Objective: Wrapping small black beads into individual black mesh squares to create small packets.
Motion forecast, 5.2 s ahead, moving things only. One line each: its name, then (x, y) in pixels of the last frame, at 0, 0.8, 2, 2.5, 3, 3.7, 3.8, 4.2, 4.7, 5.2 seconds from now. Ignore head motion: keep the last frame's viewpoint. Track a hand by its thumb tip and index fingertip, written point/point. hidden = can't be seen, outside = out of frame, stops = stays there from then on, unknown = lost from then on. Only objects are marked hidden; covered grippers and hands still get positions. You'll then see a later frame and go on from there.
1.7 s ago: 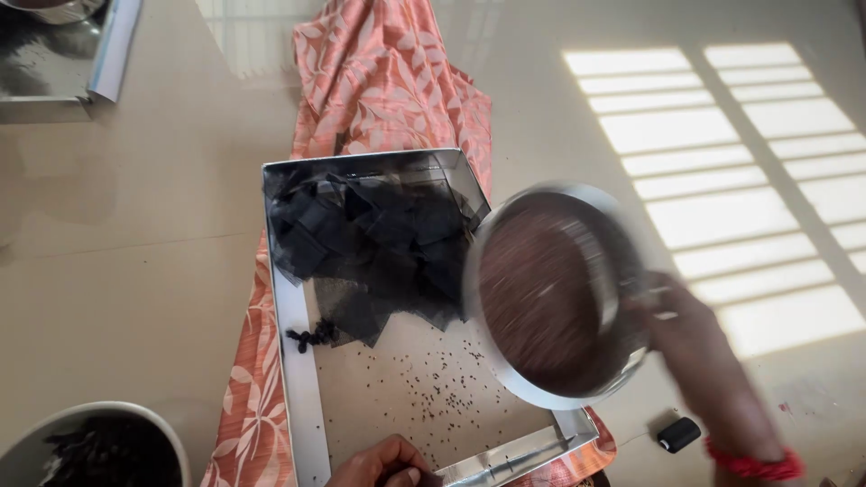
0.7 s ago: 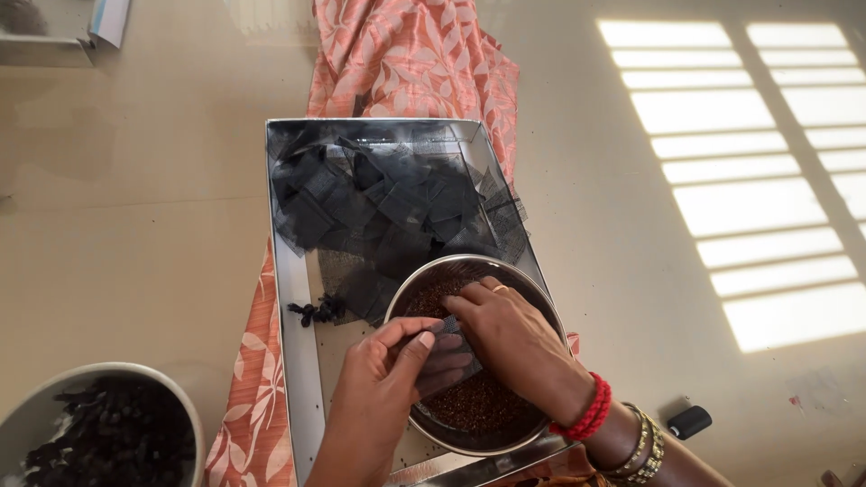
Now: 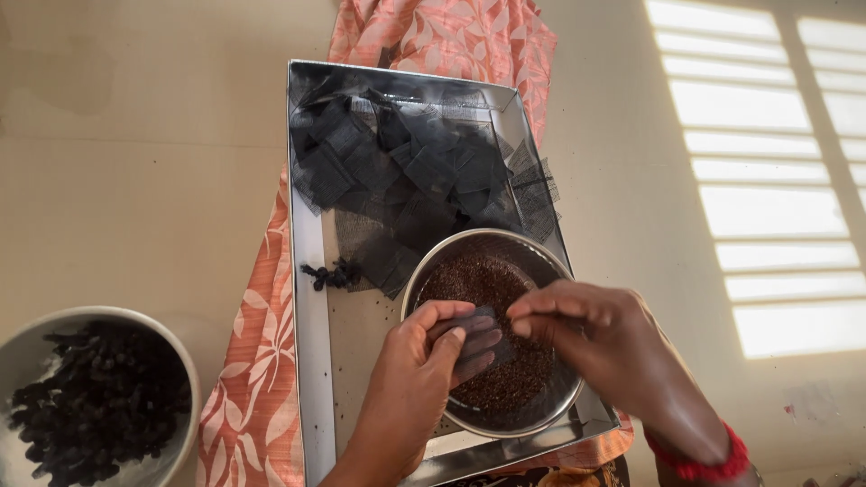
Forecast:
black mesh square: (478, 341) (486, 351) (499, 355) (498, 356) (500, 359) (499, 357) (497, 356) (491, 357) (500, 352) (506, 353)
left hand: (458, 325)/(478, 311) (478, 342)/(501, 321) (486, 349)/(510, 341) (480, 353)/(495, 347) (475, 354)/(495, 349) (472, 353)/(494, 357) (469, 356)/(491, 353) (473, 350)/(493, 350) (490, 361)/(496, 355) (501, 360)/(497, 346)
right hand: (522, 324)/(512, 309) (518, 351)/(494, 326) (526, 345)/(512, 335) (522, 345)/(509, 338) (525, 348)/(508, 343) (531, 346)/(508, 346) (528, 359)/(502, 349) (521, 368)/(502, 346) (531, 352)/(514, 337) (517, 355)/(501, 339)

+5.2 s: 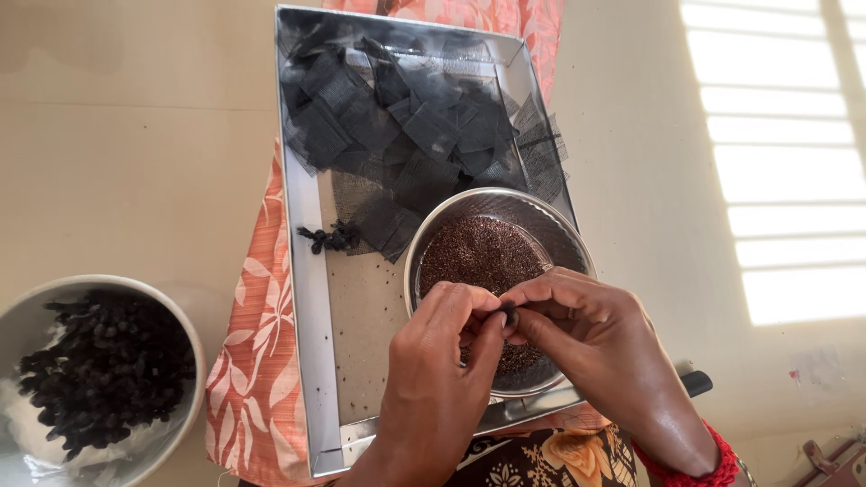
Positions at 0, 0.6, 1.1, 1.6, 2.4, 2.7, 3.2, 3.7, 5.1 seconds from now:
black mesh square: (507, 317) (511, 341) (514, 351) (507, 359) (505, 367) (510, 373) (515, 354) (508, 369) (471, 338)
left hand: (502, 323)/(498, 309) (490, 345)/(500, 320) (501, 358)/(505, 343) (505, 370)/(511, 353) (493, 368)/(500, 353) (504, 392)/(504, 371) (485, 360)/(489, 333) (497, 386)/(503, 368) (459, 367)/(452, 319)
right hand: (519, 319)/(502, 304) (539, 336)/(517, 323) (525, 369)/(500, 341) (527, 366)/(509, 355) (525, 395)/(509, 371) (534, 377)/(524, 357) (534, 374)/(522, 361) (520, 380)/(510, 363) (497, 352)/(482, 342)

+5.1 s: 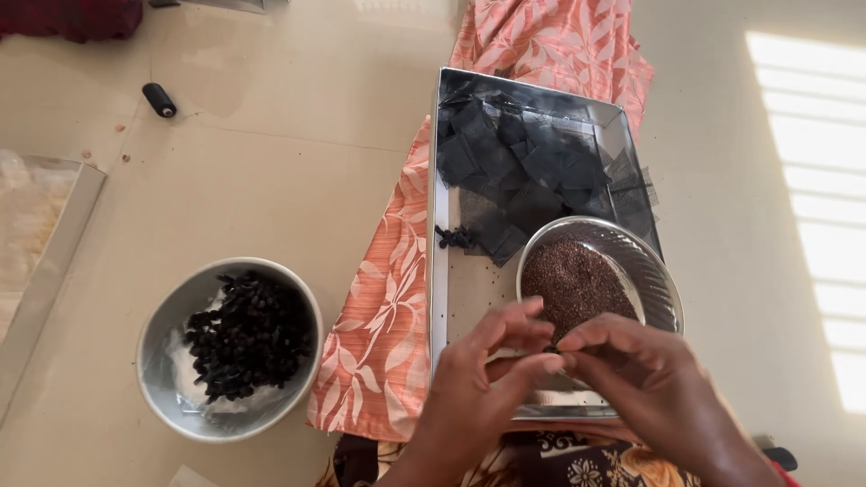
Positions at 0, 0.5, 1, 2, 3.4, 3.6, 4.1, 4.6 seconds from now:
black mesh square: (553, 352) (507, 324) (476, 315) stops
black mesh square: hidden hidden hidden (556, 284) (551, 288) (549, 293) (552, 303) (548, 305)
left hand: (552, 365)/(545, 327) (510, 355)/(510, 339) (470, 322)/(468, 293) (541, 280)/(552, 280) (530, 281)/(539, 284) (530, 283)/(542, 278) (529, 289)/(546, 285) (528, 293)/(546, 290)
right hand: (577, 366)/(564, 357) (525, 327)/(516, 331) (506, 256)/(493, 236) (591, 270)/(578, 257) (576, 327)/(560, 303) (563, 357)/(550, 337) (592, 338)/(578, 325) (577, 353)/(571, 345)

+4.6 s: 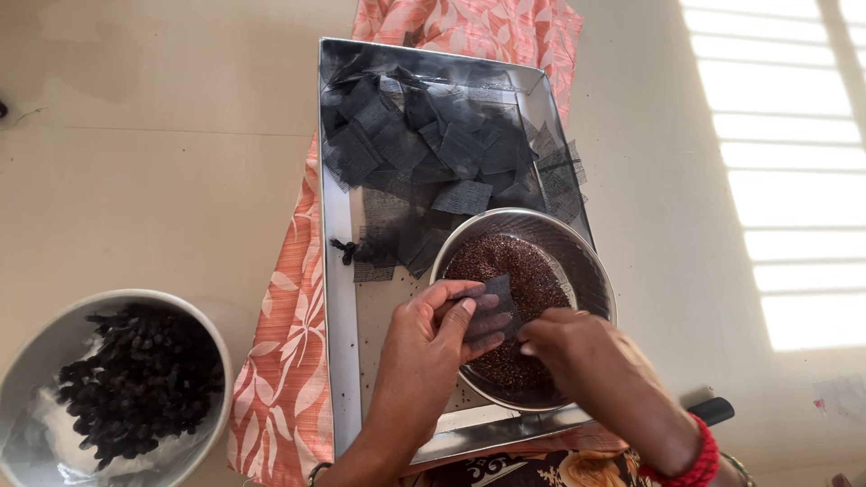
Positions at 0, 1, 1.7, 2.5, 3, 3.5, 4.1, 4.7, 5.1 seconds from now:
black mesh square: (490, 308) (506, 329) (512, 331) (519, 325) (518, 330) (520, 331) (529, 334) (524, 338) (520, 335)
left hand: (466, 298)/(488, 290) (487, 312)/(509, 310) (500, 324)/(522, 317) (497, 321)/(517, 316) (497, 326)/(518, 319) (499, 329)/(518, 322) (511, 330)/(520, 329) (513, 336)/(526, 333) (512, 334)/(531, 336)
right hand: (527, 351)/(521, 341) (546, 339)/(529, 323) (546, 328)/(531, 310) (556, 343)/(556, 336) (561, 318)/(551, 304) (551, 351)/(531, 308) (550, 353)/(537, 334) (543, 342)/(531, 329) (544, 335)/(534, 320)

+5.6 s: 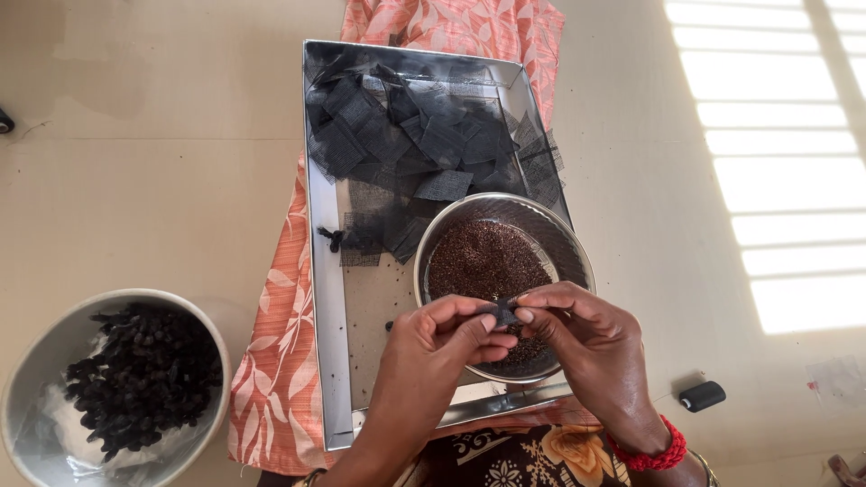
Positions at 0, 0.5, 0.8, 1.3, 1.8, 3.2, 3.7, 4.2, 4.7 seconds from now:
black mesh square: (502, 315) (503, 320) (505, 322) (510, 328) (507, 338) (507, 349) (501, 345) (508, 350) (473, 327)
left hand: (490, 315)/(506, 317) (493, 328)/(498, 313) (500, 332)/(498, 317) (496, 333)/(500, 318) (500, 337)/(503, 329) (499, 383)/(507, 358) (489, 344)/(501, 333) (501, 377)/(505, 351) (456, 318)/(477, 319)
right hand: (530, 317)/(523, 300) (528, 329)/(514, 311) (514, 331)/(505, 299) (535, 328)/(518, 313) (521, 347)/(504, 331) (527, 343)/(514, 340) (518, 349)/(508, 335) (529, 348)/(516, 340) (495, 337)/(485, 317)

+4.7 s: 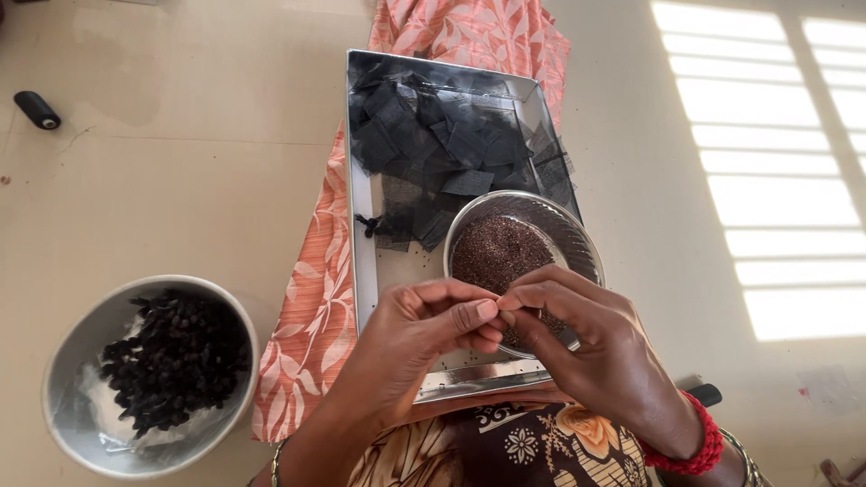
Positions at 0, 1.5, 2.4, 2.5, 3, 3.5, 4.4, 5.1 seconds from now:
black mesh square: (499, 308) (403, 346) stops
black mesh square: hidden (446, 239) (502, 261) (501, 265) (499, 271) (505, 283) (515, 297) (514, 293)
left hand: (481, 302)/(499, 305) (424, 266)/(382, 224) (482, 251)/(497, 250) (484, 254)/(500, 253) (482, 266)/(499, 262) (487, 275)/(505, 271) (503, 284)/(522, 286) (500, 286)/(519, 288)
right hand: (517, 321)/(508, 303) (452, 239)/(438, 223) (526, 317)/(516, 307) (530, 313)/(523, 303) (519, 329)/(511, 315) (544, 307)/(532, 294) (559, 289)/(543, 275) (571, 283)/(556, 262)

